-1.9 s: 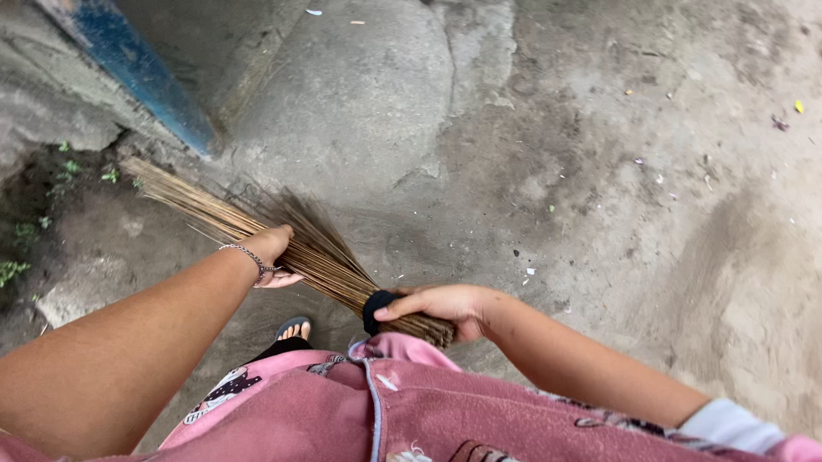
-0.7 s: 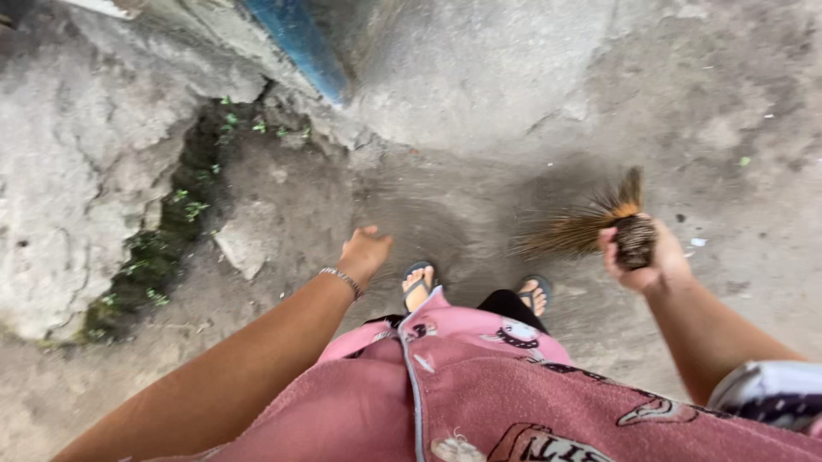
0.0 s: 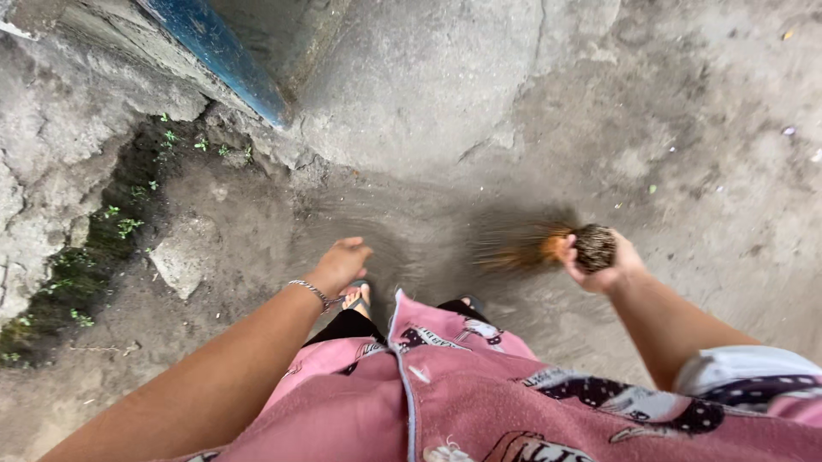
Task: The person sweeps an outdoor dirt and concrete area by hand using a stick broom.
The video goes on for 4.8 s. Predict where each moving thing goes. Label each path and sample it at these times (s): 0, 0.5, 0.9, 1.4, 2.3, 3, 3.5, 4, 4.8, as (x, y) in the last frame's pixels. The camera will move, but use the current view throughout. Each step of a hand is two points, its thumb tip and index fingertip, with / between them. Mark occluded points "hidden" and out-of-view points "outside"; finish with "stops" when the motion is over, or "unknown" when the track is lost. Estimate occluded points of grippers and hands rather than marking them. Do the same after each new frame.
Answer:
stick broom: (563, 246) (399, 101) outside outside outside outside outside outside outside
crumpled black plastic bag: hidden outside outside outside outside (595, 10) stops
small beige stick scrap: outside outside outside hidden hidden hidden outside (578, 26) (578, 26)
left hand: (368, 251)/(362, 241) (371, 142)/(378, 156) outside outside outside outside outside outside (409, 21)/(409, 47)
right hand: (592, 228)/(567, 231) (433, 75)/(408, 99) outside outside outside outside outside outside outside/(444, 21)

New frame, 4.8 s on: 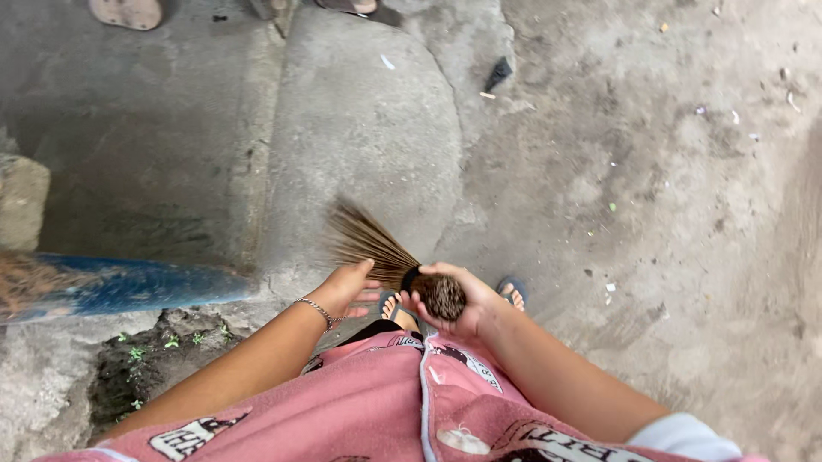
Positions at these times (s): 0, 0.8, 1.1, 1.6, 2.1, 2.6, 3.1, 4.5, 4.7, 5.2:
stick broom: (401, 267) (657, 252) (774, 272) (701, 387) (785, 78) (761, 236) outside outside outside outside
left hand: (369, 262)/(374, 271) (515, 255)/(509, 255) (555, 240)/(557, 242) (633, 152)/(633, 159) (639, 39)/(636, 52) (701, 25)/(707, 35) (727, 37)/(732, 48) outside outside outside
right hand: (430, 268)/(413, 283) (671, 245)/(652, 257) (820, 324)/(759, 315) (741, 391)/(730, 379) (806, 123)/(775, 111) (800, 229)/(788, 227) outside outside outside outside

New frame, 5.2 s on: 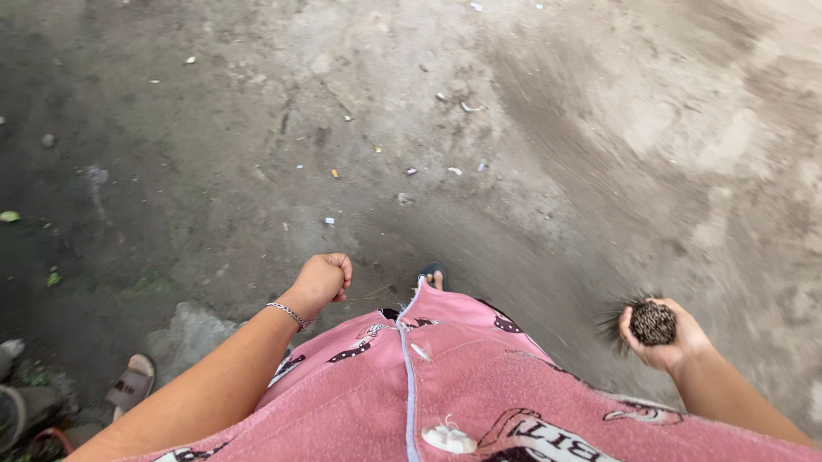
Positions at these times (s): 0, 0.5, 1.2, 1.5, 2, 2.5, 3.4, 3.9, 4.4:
stick broom: (642, 323) (459, 196) (492, 115) (536, 53) (490, 7) (330, 78) (366, 184) (427, 363) (233, 221)
left hand: (340, 278)/(347, 281) (322, 268)/(331, 266) (321, 212)/(329, 208) (361, 145)/(369, 139) (387, 98)/(395, 90) (384, 202)/(389, 194) (559, 410)/(555, 400) (502, 419)/(484, 418) (349, 348)/(337, 343)
right hand: (646, 297)/(637, 303) (514, 208)/(490, 222) (498, 102)/(492, 117) (584, 42)/(559, 67) outside/(480, 3) (351, 54)/(359, 72) (383, 201)/(388, 198) (407, 366)/(428, 361) (257, 231)/(244, 219)

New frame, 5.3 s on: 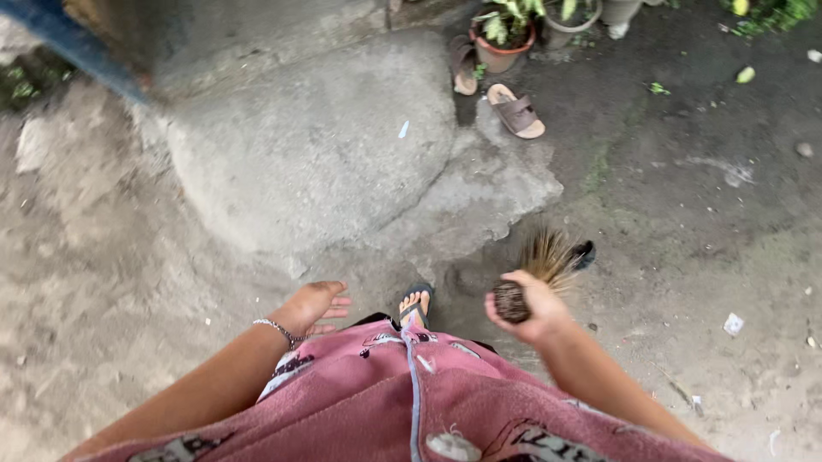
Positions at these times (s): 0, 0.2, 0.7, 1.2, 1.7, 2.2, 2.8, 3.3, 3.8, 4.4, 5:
stick broom: (533, 276) (444, 209) (478, 158) (521, 185) (810, 281) (748, 296) (821, 355) (809, 402) outside outside outside
crumpled black plastic bag: (582, 254) (625, 247) (649, 269) (649, 269) outside outside stops
small white paper strip: (403, 130) (403, 130) (473, 154) (575, 189) (767, 227) (788, 230) (788, 230) (788, 230) (788, 230) (788, 230) hidden
left hand: (343, 288)/(347, 291) (356, 247)/(362, 248) (302, 239)/(314, 240) (410, 238)/(411, 244) (554, 236)/(554, 240) (679, 214)/(674, 217) (717, 193)/(715, 202) (722, 199)/(719, 210) (785, 232)/(758, 229) outside outside
right hand: (506, 276)/(506, 281) (453, 217)/(440, 225) (520, 162)/(505, 160) (525, 182)/(514, 192) (782, 283)/(777, 286) (785, 308)/(751, 312) outside/(817, 382) outside/(801, 432) outside outside outside

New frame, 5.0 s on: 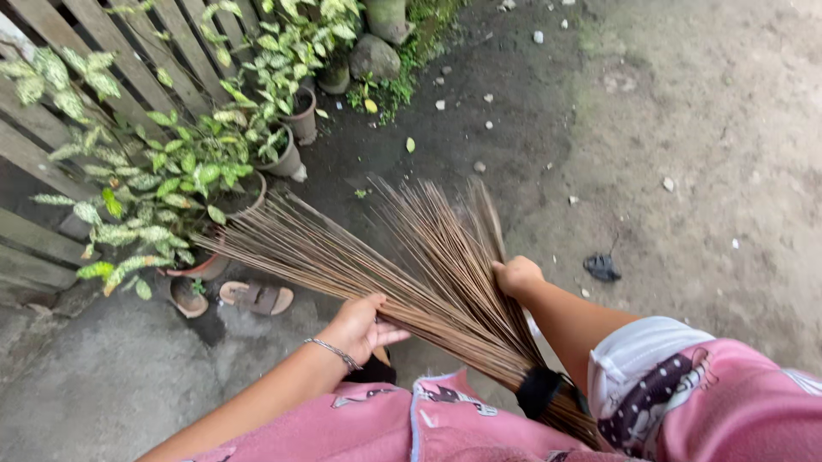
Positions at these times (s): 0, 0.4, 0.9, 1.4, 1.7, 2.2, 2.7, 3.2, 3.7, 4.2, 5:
stick broom: (443, 314) (386, 235) (367, 166) (381, 99) (347, 117) (337, 83) (422, 19) outside (411, 3) (456, 9) outside
yellow fallen leaf: (371, 105) (371, 105) (371, 105) (371, 105) (371, 105) (371, 105) (371, 105) (403, 52) outside (460, 70) (460, 70)
pale green fallen leaf: (410, 145) (410, 145) (410, 145) (410, 145) (410, 145) (410, 145) outside hidden hidden hidden hidden
left hand: (381, 294)/(399, 301) (355, 218)/(374, 229) (328, 172)/(345, 185) (328, 126)/(349, 142) (302, 166)/(304, 174) (289, 145)/(291, 155) (320, 114)/(321, 126) (352, 71)/(353, 76) (351, 79)/(355, 87) (358, 71)/(360, 78) (397, 6)/(397, 13)
right hand: (492, 263)/(509, 282) (403, 201)/(424, 231) (458, 113)/(457, 148) (439, 29)/(423, 63) (371, 35)/(373, 56) (346, 69)/(348, 81) (423, 15)/(422, 29) outside outside/(417, 2) (460, 6)/(458, 15) outside/(485, 4)

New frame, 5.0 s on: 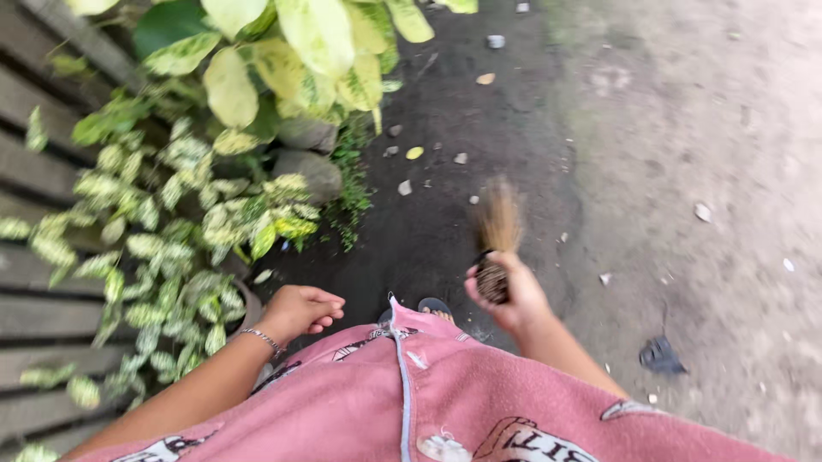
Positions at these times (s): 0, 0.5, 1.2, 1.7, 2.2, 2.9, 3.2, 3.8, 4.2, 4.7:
stick broom: (496, 250) (514, 320) outside outside outside outside outside outside outside outside
crumpled black plastic bag: (661, 357) (661, 357) (661, 357) (661, 357) (661, 357) outside (677, 339) stops
small white paper strip: hidden hidden hidden outside (817, 447) outside (662, 329) stops
small beige stick scrap: hidden outside outside outside outside (703, 403) (753, 363) stops
left hand: (338, 305)/(341, 304) (470, 301)/(462, 313) outside (641, 437)/(625, 431) (739, 348)/(713, 348) (792, 383)/(763, 388) outside/(802, 461) outside outside outside
right hand: (494, 257)/(489, 258) (486, 339)/(518, 328) outside outside outside outside outside outside outside outside

